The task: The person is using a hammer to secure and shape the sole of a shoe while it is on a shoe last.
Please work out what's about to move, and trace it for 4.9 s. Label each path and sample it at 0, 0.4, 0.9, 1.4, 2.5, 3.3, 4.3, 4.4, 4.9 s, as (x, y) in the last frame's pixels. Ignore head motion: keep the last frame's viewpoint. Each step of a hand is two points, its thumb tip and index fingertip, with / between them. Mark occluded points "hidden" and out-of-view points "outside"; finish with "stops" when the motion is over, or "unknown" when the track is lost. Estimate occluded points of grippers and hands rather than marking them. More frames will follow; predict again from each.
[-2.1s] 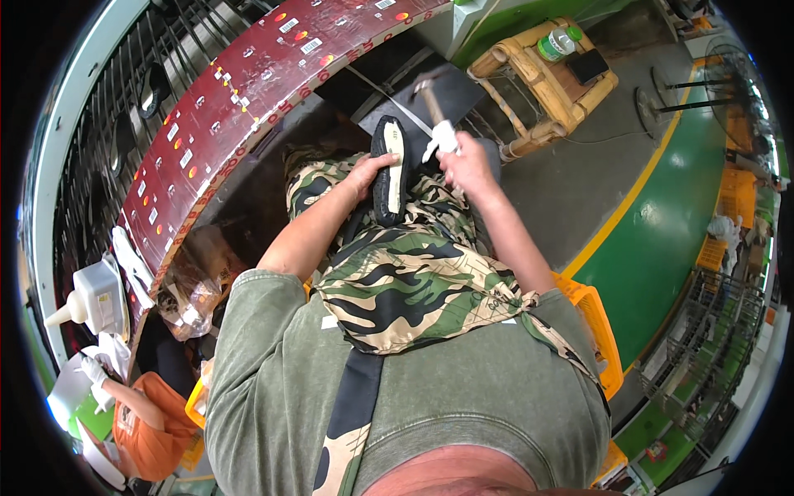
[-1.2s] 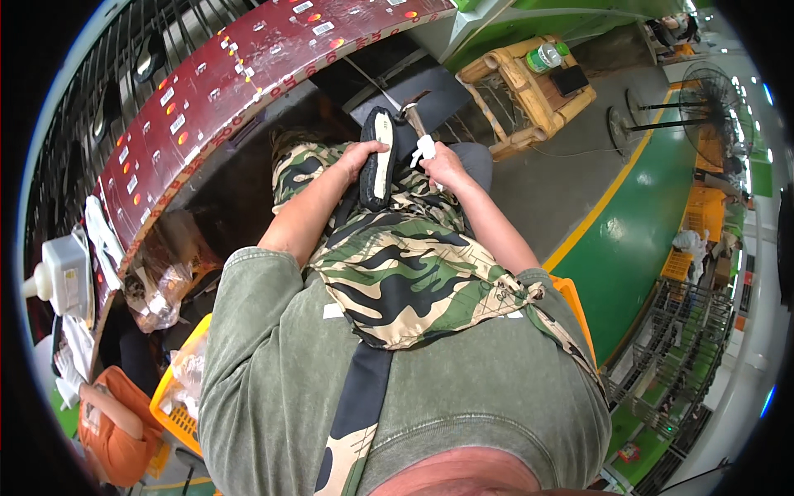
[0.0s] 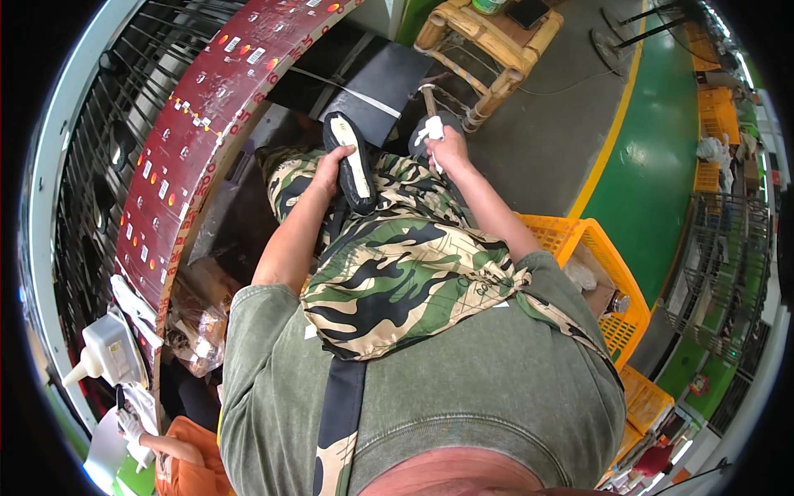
hammer with white-wrapped handle: (432, 114) (405, 42) (374, 61) (379, 94) (381, 100) (402, 17) (392, 85) (376, 108) (376, 110)
right hand: (425, 140)/(429, 137) (406, 82)/(411, 73) (390, 95)/(398, 80) (399, 121)/(402, 110) (399, 118)/(402, 108) (390, 66)/(401, 62) (393, 110)/(401, 100) (393, 130)/(400, 118) (388, 128)/(398, 116)

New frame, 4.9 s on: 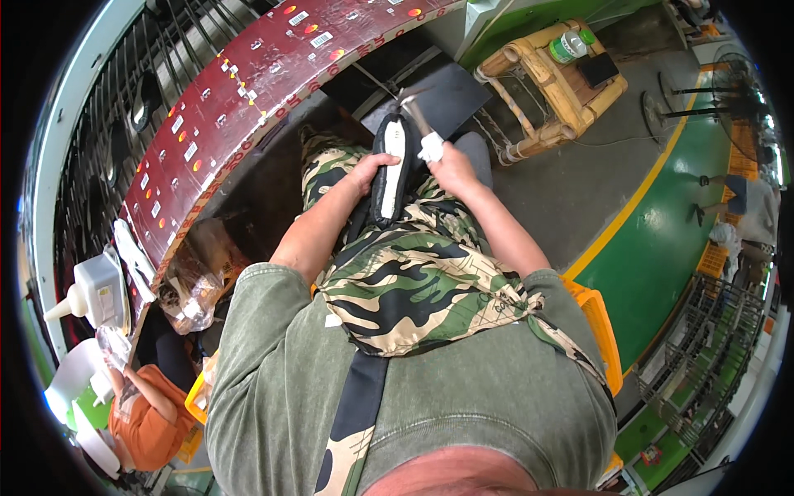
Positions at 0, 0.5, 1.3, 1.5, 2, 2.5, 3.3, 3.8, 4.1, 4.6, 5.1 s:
hammer with white-wrapped handle: (424, 129) (427, 129) (465, 125) (463, 117) (422, 147) (428, 122) (449, 84) (437, 134) (663, 63) (556, 43) (458, 69)
black shoe on a last: (391, 170) (392, 169) (360, 123) (358, 133) (358, 147) (377, 162) (386, 161) stops
left hand: (397, 160)/(400, 162) (398, 162)/(401, 164) (342, 127)/(345, 119) (346, 139)/(340, 135) (315, 174)/(333, 158) (361, 198)/(371, 199) (392, 198)/(392, 198) stops
right hand: (432, 150)/(444, 140) (434, 163)/(444, 155) (456, 154)/(463, 151) (455, 155)/(466, 151) (439, 175)/(442, 165) (436, 154)/(440, 148) (462, 129)/(474, 119) (448, 167)/(450, 158) (578, 69)/(578, 62) (521, 95)/(527, 94) (469, 129)/(480, 121)

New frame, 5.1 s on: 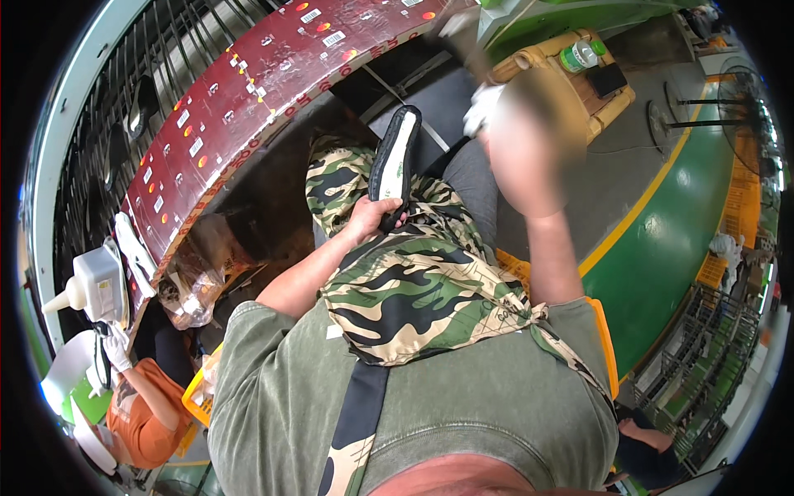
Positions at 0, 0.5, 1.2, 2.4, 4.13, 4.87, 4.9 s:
hammer with white-wrapped handle: (479, 74) (455, 111) (502, 140) (456, 152) (457, 151) (447, 146) (449, 146)
black shoe on a last: (395, 162) (395, 164) (393, 161) (388, 147) (187, 35) stops
left hand: (398, 201)/(399, 200) (399, 201)/(401, 200) (397, 197)/(400, 196) (392, 181)/(395, 181) (228, 19)/(235, 24) outside outside
right hand: (485, 136)/(497, 128) (464, 152)/(474, 143) (459, 167)/(469, 158) (450, 181)/(452, 179) (453, 176)/(450, 175) (444, 172)/(441, 172) (445, 172)/(441, 171)

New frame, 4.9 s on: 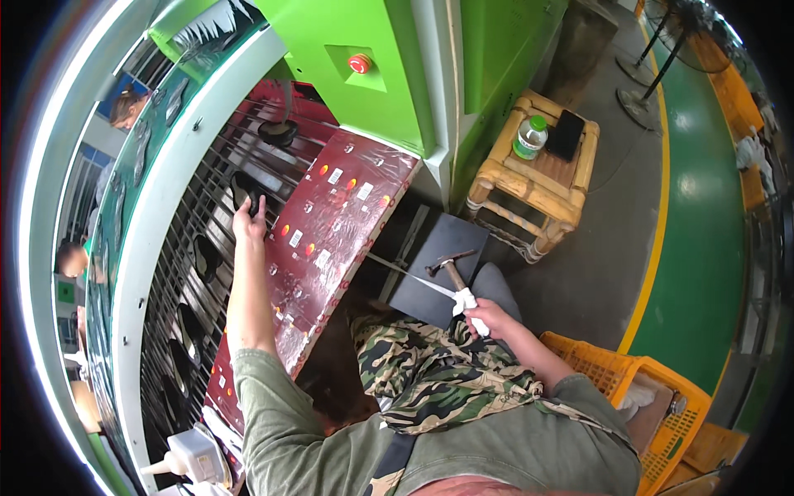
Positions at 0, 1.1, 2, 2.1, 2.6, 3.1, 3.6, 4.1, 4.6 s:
hammer with white-wrapped handle: (459, 286) (469, 280) (459, 216) (448, 249) (440, 231) (463, 239) (475, 173) (440, 239) (442, 279)
black shoe on a last: (246, 192) (381, 311) (400, 270) (402, 268) (400, 266) (399, 261) (426, 330) stops
left hand: (244, 201)/(246, 197) (360, 320)/(359, 307) (400, 257)/(394, 239) (402, 255)/(395, 237) (404, 248)/(400, 236) (409, 263)/(391, 239) (430, 320)/(429, 315) (429, 323)/(431, 320) (431, 322)/(435, 319)
right hand: (464, 310)/(462, 310) (473, 306)/(470, 302) (472, 274)/(477, 253) (467, 277)/(472, 256) (463, 278)/(461, 256) (471, 275)/(477, 261) (477, 224)/(482, 216) (462, 270)/(463, 262) (461, 301)/(462, 293)

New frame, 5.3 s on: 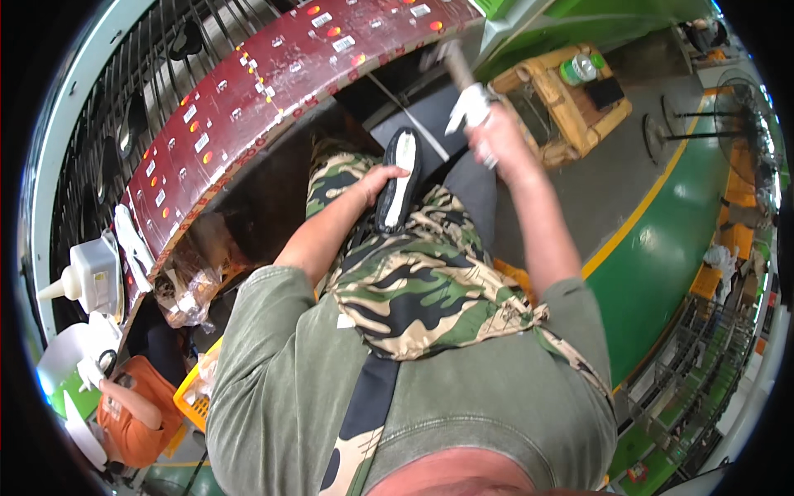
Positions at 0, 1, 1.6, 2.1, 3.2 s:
hammer with white-wrapped handle: (465, 84) (586, 103) (617, 117) (444, 149) (454, 136)
black shoe on a last: (398, 180) (401, 180) (397, 182) (391, 171) (392, 165)
left hand: (406, 171)/(408, 174) (407, 172)/(409, 177) (407, 173)/(409, 176) (396, 150)/(403, 157) (381, 203)/(384, 201)
right hand: (472, 125)/(476, 121) (522, 101)/(521, 100) (544, 97)/(542, 96) (451, 179)/(456, 176) (472, 170)/(478, 161)

